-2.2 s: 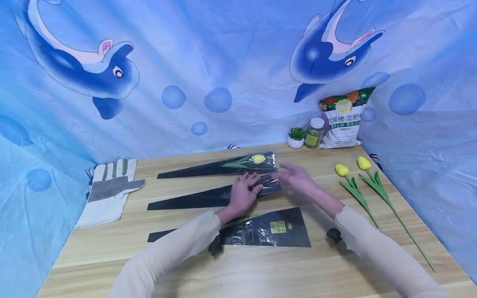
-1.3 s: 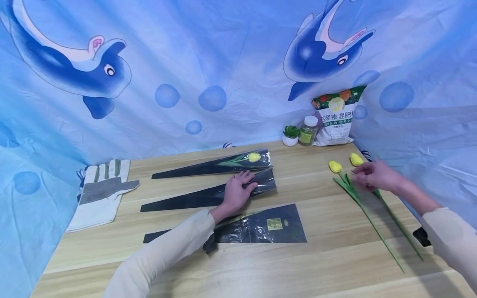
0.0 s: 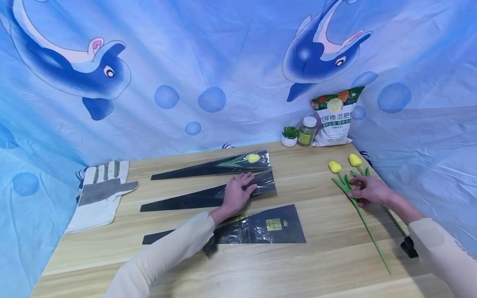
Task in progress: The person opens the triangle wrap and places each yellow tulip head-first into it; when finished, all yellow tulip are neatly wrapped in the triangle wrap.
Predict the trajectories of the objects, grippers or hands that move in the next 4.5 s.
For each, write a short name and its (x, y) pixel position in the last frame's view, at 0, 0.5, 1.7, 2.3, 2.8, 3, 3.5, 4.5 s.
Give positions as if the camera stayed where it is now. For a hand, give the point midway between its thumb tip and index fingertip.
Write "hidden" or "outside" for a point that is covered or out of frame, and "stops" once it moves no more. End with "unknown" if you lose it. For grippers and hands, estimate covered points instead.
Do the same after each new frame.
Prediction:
yellow tulip: (356, 205) (352, 206) (335, 158) (328, 151) (321, 152) (320, 152) (324, 153) (306, 162)
right hand: (348, 191) (344, 188) (342, 145) (342, 139) (333, 142) (331, 142) (334, 144) (319, 152)

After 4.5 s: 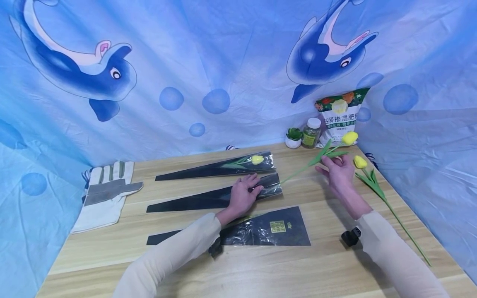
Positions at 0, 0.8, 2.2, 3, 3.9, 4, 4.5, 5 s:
yellow tulip: (311, 164) (306, 168) (281, 180) (275, 182) (270, 182) (268, 183) (263, 184) (257, 187)
right hand: (324, 154) (323, 157) (305, 172) (299, 174) (304, 167) (302, 168) (301, 170) (299, 172)

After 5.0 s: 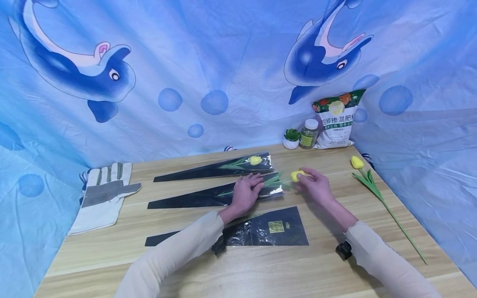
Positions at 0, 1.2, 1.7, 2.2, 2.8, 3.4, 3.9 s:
yellow tulip: (255, 187) (242, 189) (238, 189) (234, 190) (233, 191) (224, 191) (221, 190)
right hand: (297, 173) (286, 175) (281, 176) (278, 178) (277, 180) (271, 172) (285, 170)

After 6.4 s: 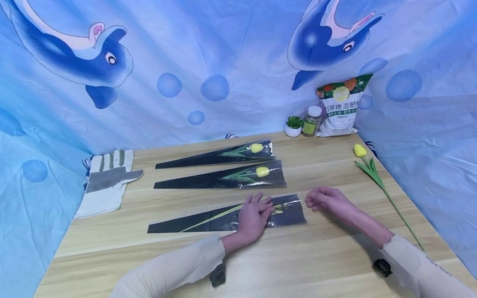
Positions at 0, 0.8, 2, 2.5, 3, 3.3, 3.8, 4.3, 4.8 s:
yellow tulip: (385, 190) (385, 190) hidden (376, 191) (369, 191) (365, 190) (355, 184) (356, 165) (344, 168)
right hand: (306, 197) (319, 184) unknown

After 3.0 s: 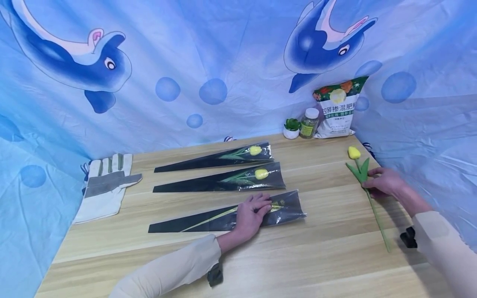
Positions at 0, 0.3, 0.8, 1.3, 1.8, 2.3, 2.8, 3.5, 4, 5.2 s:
yellow tulip: (367, 191) (363, 191) (353, 184) (354, 166) (341, 169) (336, 175) (334, 177) (326, 185) (308, 192) (297, 196)

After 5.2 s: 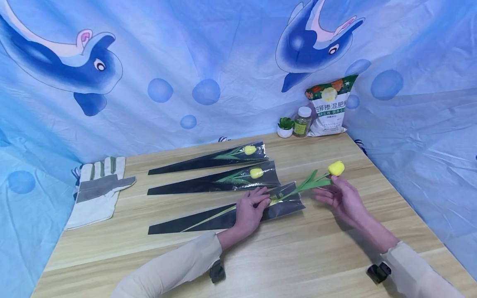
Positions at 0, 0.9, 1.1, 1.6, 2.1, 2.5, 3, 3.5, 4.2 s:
yellow tulip: (291, 194) (290, 198) (286, 200) (283, 200) (277, 202) (271, 203) (265, 203) (258, 205) (247, 208)
right hand: (327, 179) (329, 177) (324, 180) (328, 175) (323, 182) (318, 184) (314, 188) (309, 190) (303, 192)

